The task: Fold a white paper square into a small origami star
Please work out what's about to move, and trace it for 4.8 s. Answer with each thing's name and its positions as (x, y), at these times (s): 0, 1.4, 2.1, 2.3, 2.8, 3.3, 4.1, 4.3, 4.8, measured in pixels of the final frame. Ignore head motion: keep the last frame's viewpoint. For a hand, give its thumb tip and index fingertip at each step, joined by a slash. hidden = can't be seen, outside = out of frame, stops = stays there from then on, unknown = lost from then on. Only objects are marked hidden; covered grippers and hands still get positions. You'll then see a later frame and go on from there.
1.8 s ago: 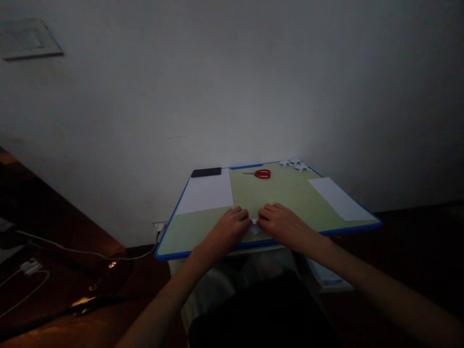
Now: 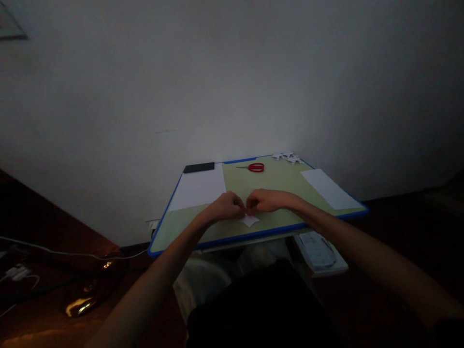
left hand: (240, 214)/(244, 217) (247, 215)/(244, 213) (243, 215)/(246, 216) (242, 214)/(245, 214) (241, 215)/(243, 217) (241, 215)/(242, 216) (249, 213)/(243, 213) (247, 216)/(243, 212) (248, 219)/(246, 214)

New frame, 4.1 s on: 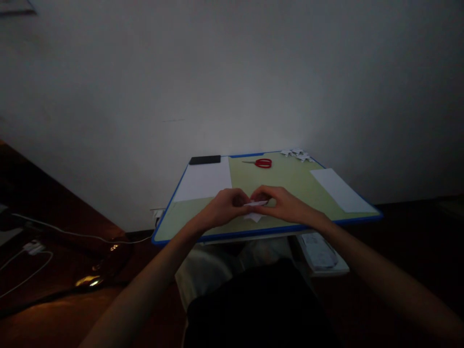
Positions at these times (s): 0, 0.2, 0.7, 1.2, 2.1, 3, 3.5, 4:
folded white paper: (254, 209) (256, 208) (258, 211) (262, 215) (274, 233) (280, 244) (286, 250) (276, 250)
left hand: (256, 209)/(249, 208) (255, 212)/(251, 208) (257, 216)/(255, 211) (256, 220)/(262, 211) (270, 239)/(277, 234) (288, 254)/(287, 262) (283, 259)/(294, 240) (274, 255)/(289, 254)
right hand: (251, 210)/(251, 205) (256, 212)/(252, 206) (261, 216)/(253, 208) (267, 220)/(258, 214) (283, 226)/(280, 224) (287, 242)/(281, 233) (288, 245)/(285, 235) (283, 243)/(274, 240)

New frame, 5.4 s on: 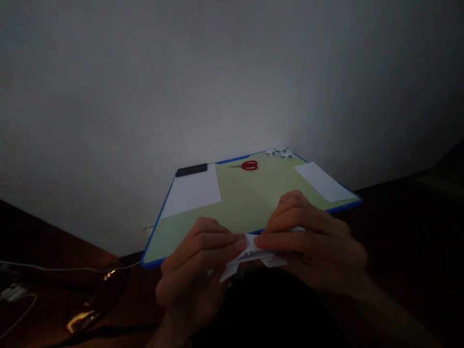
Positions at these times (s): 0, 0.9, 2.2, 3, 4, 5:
folded white paper: (251, 252) (248, 236) (240, 211) (235, 207) (238, 203) (238, 204)
left hand: (246, 255)/(254, 251) (255, 241)/(256, 233) (249, 216)/(247, 216) (245, 212)/(218, 192) (241, 216)/(242, 234) (239, 214)/(241, 245)
right hand: (265, 256)/(256, 247) (260, 241)/(261, 224) (244, 209)/(244, 207) (249, 206)/(255, 210) (243, 202)/(249, 223) (240, 207)/(250, 227)

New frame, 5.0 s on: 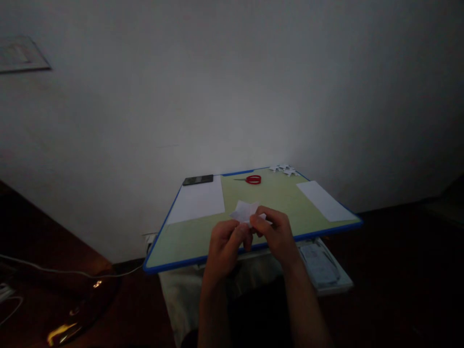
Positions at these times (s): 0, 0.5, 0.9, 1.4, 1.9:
left hand: (247, 222)/(247, 251) (251, 224)/(251, 243) (254, 228)/(252, 241) (251, 220)/(251, 233) (250, 217)/(248, 228)
right hand: (248, 217)/(255, 235) (249, 218)/(254, 237) (246, 220)/(252, 238) (248, 213)/(255, 227) (244, 216)/(252, 223)

